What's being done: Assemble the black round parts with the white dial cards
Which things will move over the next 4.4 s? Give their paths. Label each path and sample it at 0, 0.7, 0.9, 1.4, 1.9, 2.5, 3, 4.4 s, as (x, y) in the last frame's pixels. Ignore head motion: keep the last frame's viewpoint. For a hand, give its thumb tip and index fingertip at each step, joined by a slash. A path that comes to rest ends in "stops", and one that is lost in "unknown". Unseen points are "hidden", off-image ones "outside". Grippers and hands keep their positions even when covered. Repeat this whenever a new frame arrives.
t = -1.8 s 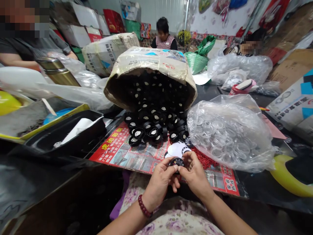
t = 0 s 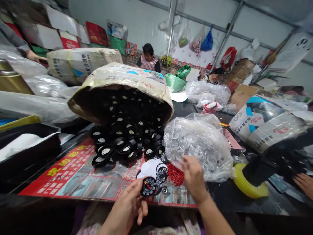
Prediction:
black round housing with dial: (149, 186) (151, 186) (147, 189) (146, 195) hidden hidden hidden hidden
clear plastic lens: hidden (153, 184) (148, 188) (146, 193) hidden hidden hidden hidden
black round housing: hidden hidden hidden hidden hidden hidden (136, 183) (148, 197)
round printed dial card: hidden hidden hidden hidden (153, 188) (155, 188) (156, 185) (149, 195)
left hand: (148, 181)/(150, 181) (155, 189)/(155, 179) (153, 191)/(155, 183) (152, 194)/(156, 187) (104, 177)/(109, 169) (130, 156)/(137, 158) (140, 176)/(138, 177) (151, 196)/(151, 190)
right hand: (181, 163)/(179, 161) (161, 175)/(158, 180) (152, 187)/(149, 183) (149, 193)/(148, 188) (161, 183)/(158, 177) (159, 190)/(155, 184) (164, 190)/(156, 188) (154, 193)/(154, 185)

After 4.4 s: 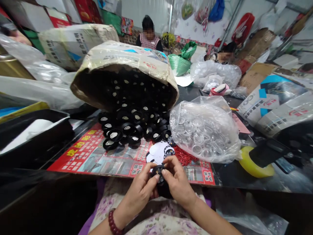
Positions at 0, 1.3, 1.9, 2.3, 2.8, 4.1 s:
black round housing: (157, 174) (155, 160) (160, 164) (161, 165) (162, 164) (163, 167)
round printed dial card: (158, 172) (155, 159) (161, 163) (162, 163) (162, 162) (163, 165)
small round metal tool: hidden (165, 174) (172, 170) (172, 169) hidden (172, 169)
left hand: (160, 173)/(160, 168) (156, 158)/(158, 159) (165, 166)/(165, 159) (164, 166)/(164, 160) (164, 164)/(165, 160) (160, 159)/(164, 160)
right hand: (163, 171)/(162, 164) (166, 169)/(166, 173) (166, 166)/(163, 170) (166, 167)/(166, 163) (163, 166)/(168, 161) (208, 151)/(205, 148)

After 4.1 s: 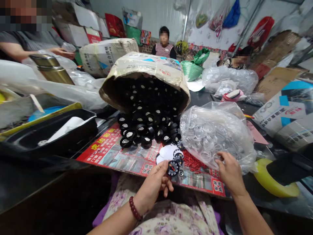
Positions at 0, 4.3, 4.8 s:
left hand: (170, 161)/(174, 163) (114, 130)/(113, 126) (122, 126)/(123, 127)

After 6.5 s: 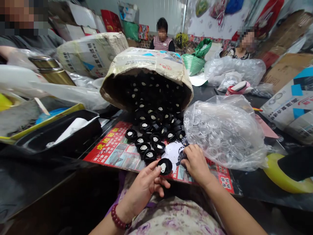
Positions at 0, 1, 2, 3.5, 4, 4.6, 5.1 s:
black round housing: (165, 166) (170, 169) (171, 168) (175, 170) (174, 165) stops
round printed dial card: (182, 156) (172, 168) (172, 167) (175, 169) (174, 164) stops
left hand: (163, 166)/(166, 162) (174, 171)/(173, 162) (175, 170)/(175, 165) (179, 172)/(176, 164) (177, 170)/(175, 159) (178, 169)/(178, 161) (176, 170)/(176, 162)
right hand: (184, 157)/(184, 156) (175, 165)/(176, 167) (174, 167)/(180, 174) (199, 164)/(194, 161) (181, 169)/(176, 171) (180, 169)/(175, 172) (178, 170)/(181, 161)

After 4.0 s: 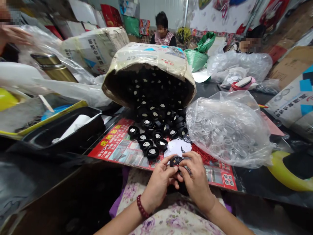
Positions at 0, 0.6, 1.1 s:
right hand: (183, 165)/(178, 167) (182, 166)/(178, 168) (180, 167)/(183, 157)

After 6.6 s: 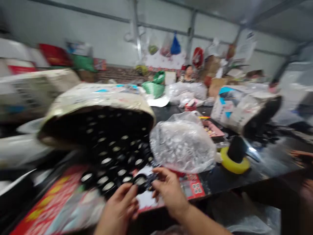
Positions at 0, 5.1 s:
right hand: (150, 182)/(151, 175) (166, 178)/(162, 183)

